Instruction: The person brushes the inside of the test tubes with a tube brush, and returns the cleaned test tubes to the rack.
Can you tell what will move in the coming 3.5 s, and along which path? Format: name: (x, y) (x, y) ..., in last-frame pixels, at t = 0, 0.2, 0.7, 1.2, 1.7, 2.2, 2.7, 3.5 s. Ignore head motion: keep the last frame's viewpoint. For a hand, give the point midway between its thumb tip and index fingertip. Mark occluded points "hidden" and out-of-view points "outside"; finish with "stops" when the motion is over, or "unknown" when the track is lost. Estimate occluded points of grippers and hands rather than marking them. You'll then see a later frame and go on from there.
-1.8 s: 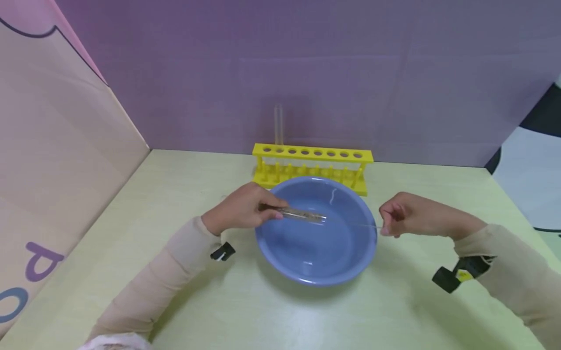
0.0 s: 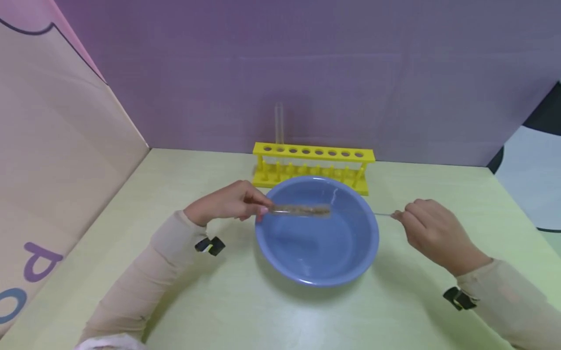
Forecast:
clear glass test tube: (284, 210) (284, 211) (281, 209) (275, 206) (268, 203) (267, 201) (265, 199) (258, 193)
wire tube brush with brown bristles: (341, 212) (343, 213) (347, 213) (349, 212) (350, 214) (352, 214) (356, 213) (367, 211)
left hand: (272, 212) (271, 213) (271, 212) (266, 207) (263, 204) (262, 201) (260, 200) (248, 198)
right hand: (401, 217) (404, 218) (409, 220) (408, 223) (410, 231) (416, 230) (420, 227) (430, 227)

